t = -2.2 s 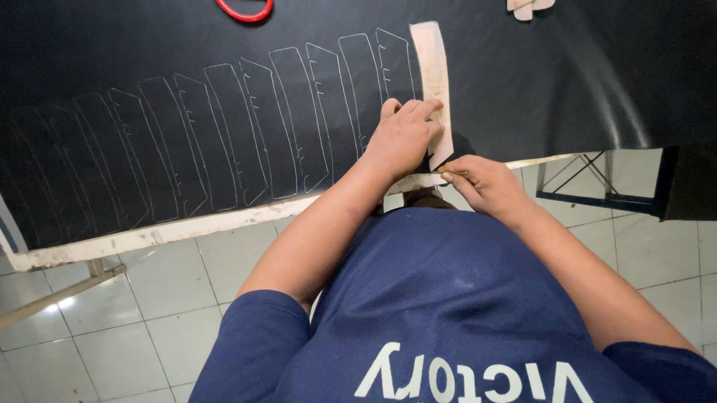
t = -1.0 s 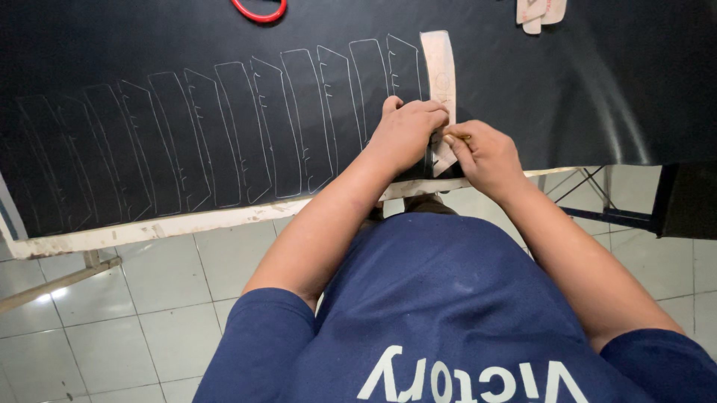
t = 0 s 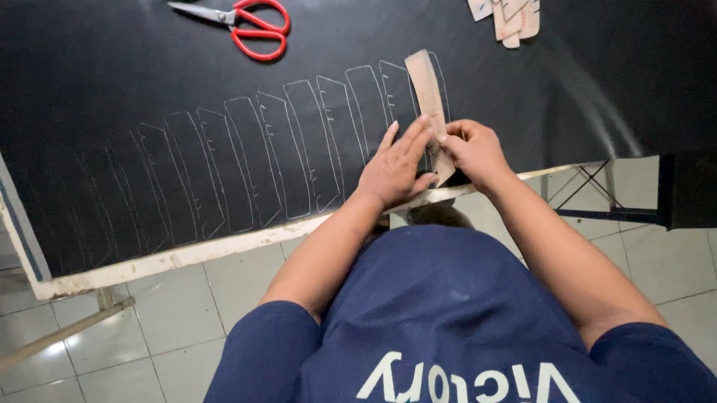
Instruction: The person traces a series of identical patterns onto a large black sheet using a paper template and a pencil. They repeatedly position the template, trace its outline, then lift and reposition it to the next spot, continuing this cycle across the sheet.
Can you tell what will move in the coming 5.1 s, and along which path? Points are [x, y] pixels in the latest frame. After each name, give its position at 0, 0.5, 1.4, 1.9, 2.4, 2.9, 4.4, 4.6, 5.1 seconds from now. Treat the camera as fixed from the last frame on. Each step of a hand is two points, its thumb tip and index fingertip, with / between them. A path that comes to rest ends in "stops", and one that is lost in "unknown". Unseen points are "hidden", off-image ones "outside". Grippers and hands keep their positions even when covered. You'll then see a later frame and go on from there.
beige notched paper template: [431, 116] [456, 105] [443, 113] [450, 113] [453, 112] [453, 113] [459, 114] [461, 113] [468, 117]
left hand: [434, 178]/[430, 130] [425, 167]/[422, 122] [426, 160]/[434, 132] [432, 151]/[440, 132] [441, 159]/[441, 132] [433, 154]/[446, 129] [448, 167]/[453, 136] [449, 166]/[454, 135] [456, 149]/[459, 121]
right hand: [442, 137]/[441, 134] [495, 100]/[493, 79] [462, 163]/[458, 121] [468, 168]/[466, 121] [467, 168]/[467, 120] [469, 169]/[466, 120] [473, 162]/[478, 111] [491, 147]/[485, 111] [501, 137]/[496, 114]

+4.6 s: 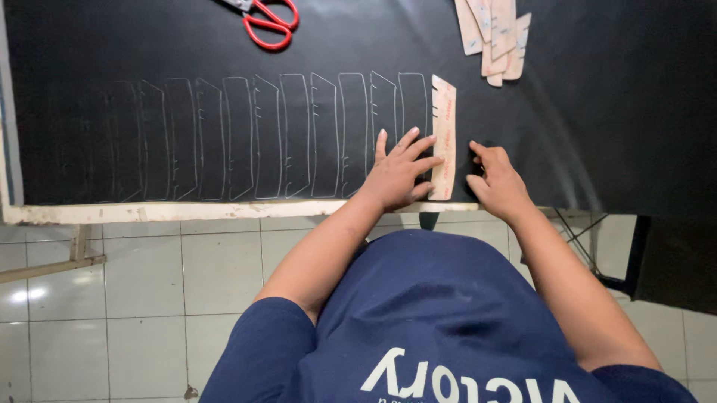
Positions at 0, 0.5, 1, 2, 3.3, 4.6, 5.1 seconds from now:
left hand: [430, 189]/[441, 161] [439, 174]/[447, 148] [448, 194]/[456, 164] [462, 207]/[461, 195] [432, 170]/[431, 160] [429, 167]/[427, 143] [434, 168]/[431, 142]
right hand: [473, 179]/[474, 145] [485, 172]/[484, 150] [501, 175]/[511, 165] [515, 199]/[537, 198] [479, 163]/[494, 167] [486, 167]/[480, 159] [492, 162]/[481, 153]

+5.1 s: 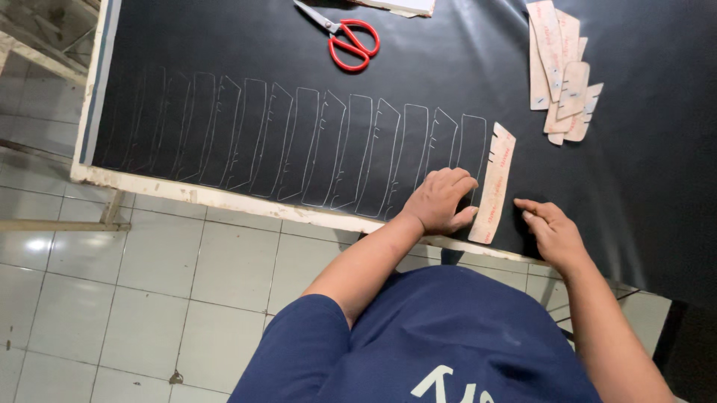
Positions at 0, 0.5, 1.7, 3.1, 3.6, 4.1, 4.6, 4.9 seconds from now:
small thin pencil: hidden hidden [487, 173] [505, 131] [504, 124] [513, 171] [492, 247] [480, 248]
left hand: [473, 211]/[474, 185] [473, 220]/[479, 186] [480, 221]/[482, 195] [474, 227]/[476, 217] [471, 228]/[475, 218] [472, 219]/[480, 209] [471, 214]/[485, 196] [471, 207]/[479, 203]
right hand: [529, 216]/[518, 205] [506, 227]/[519, 191] [480, 182]/[483, 181] [504, 131]/[507, 131] [506, 121]/[509, 121] [513, 170]/[518, 170] [498, 251]/[498, 248] [480, 253]/[478, 248]

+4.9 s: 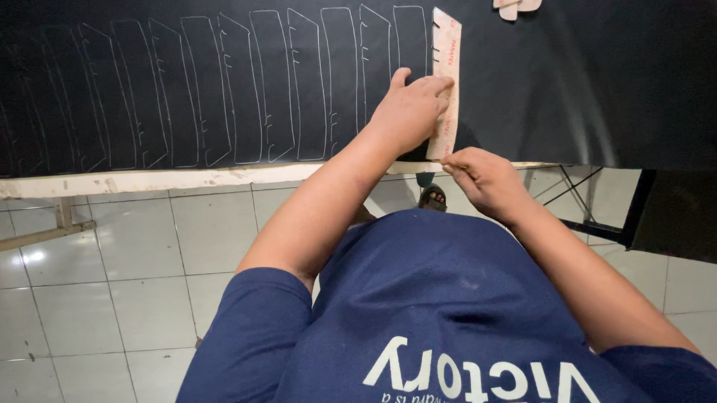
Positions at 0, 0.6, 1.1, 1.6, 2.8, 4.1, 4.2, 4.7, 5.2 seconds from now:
small thin pencil: [446, 163] [459, 91] [519, 93] hidden hidden hidden hidden hidden hidden
left hand: [432, 119]/[439, 112] [428, 99]/[452, 84] [218, 76]/[194, 46] [81, 84]/[45, 74] [239, 81]/[224, 56] [356, 119]/[357, 83] [356, 117]/[357, 82] [405, 135]/[403, 95] [392, 131]/[389, 93]
right hand: [446, 169]/[445, 164] [458, 100]/[460, 100] [506, 99]/[513, 94] [529, 106]/[535, 107] [534, 123]/[538, 123] [510, 123]/[518, 125] [508, 122]/[516, 121] [441, 117]/[482, 74] [485, 91]/[485, 80]

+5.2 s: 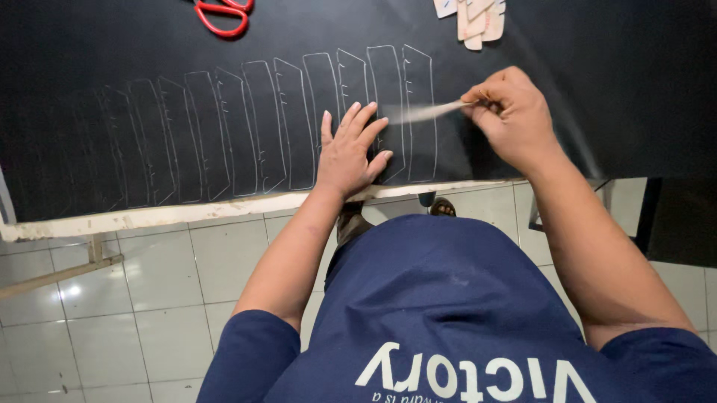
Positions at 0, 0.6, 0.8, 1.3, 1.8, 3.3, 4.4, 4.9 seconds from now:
beige notched paper template: [431, 112] [455, 119] [455, 115] [455, 109] [455, 108] [454, 106] stops
small thin pencil: hidden hidden hidden hidden hidden [449, 108] [449, 35] [472, 35]
left hand: [388, 155]/[384, 121] [441, 169]/[440, 118] [438, 164]/[440, 112] [440, 155]/[439, 107] [440, 150]/[440, 106] [456, 161]/[451, 136] [467, 155]/[457, 123] [462, 160]/[459, 150]
right hand: [471, 113]/[470, 103] [469, 168]/[468, 135] [470, 178]/[466, 131] [465, 169]/[466, 128] [467, 166]/[467, 127] [442, 117]/[446, 116] [446, 38]/[449, 36] [471, 31]/[473, 31]

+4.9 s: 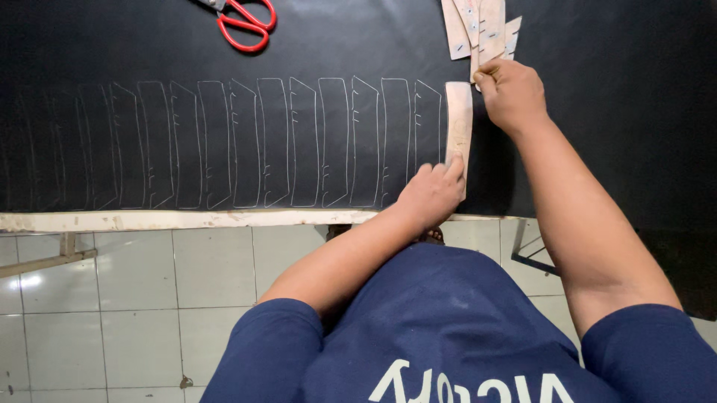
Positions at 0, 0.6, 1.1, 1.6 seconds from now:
small thin pencil: [476, 77] [476, 196] [450, 214] [458, 196]
left hand: [457, 191]/[455, 181] [449, 182]/[455, 174] [443, 181]/[452, 168] [447, 172]/[452, 169]
right hand: [476, 74]/[477, 73] [478, 199]/[478, 196] [449, 220]/[449, 215] [458, 199]/[458, 195]

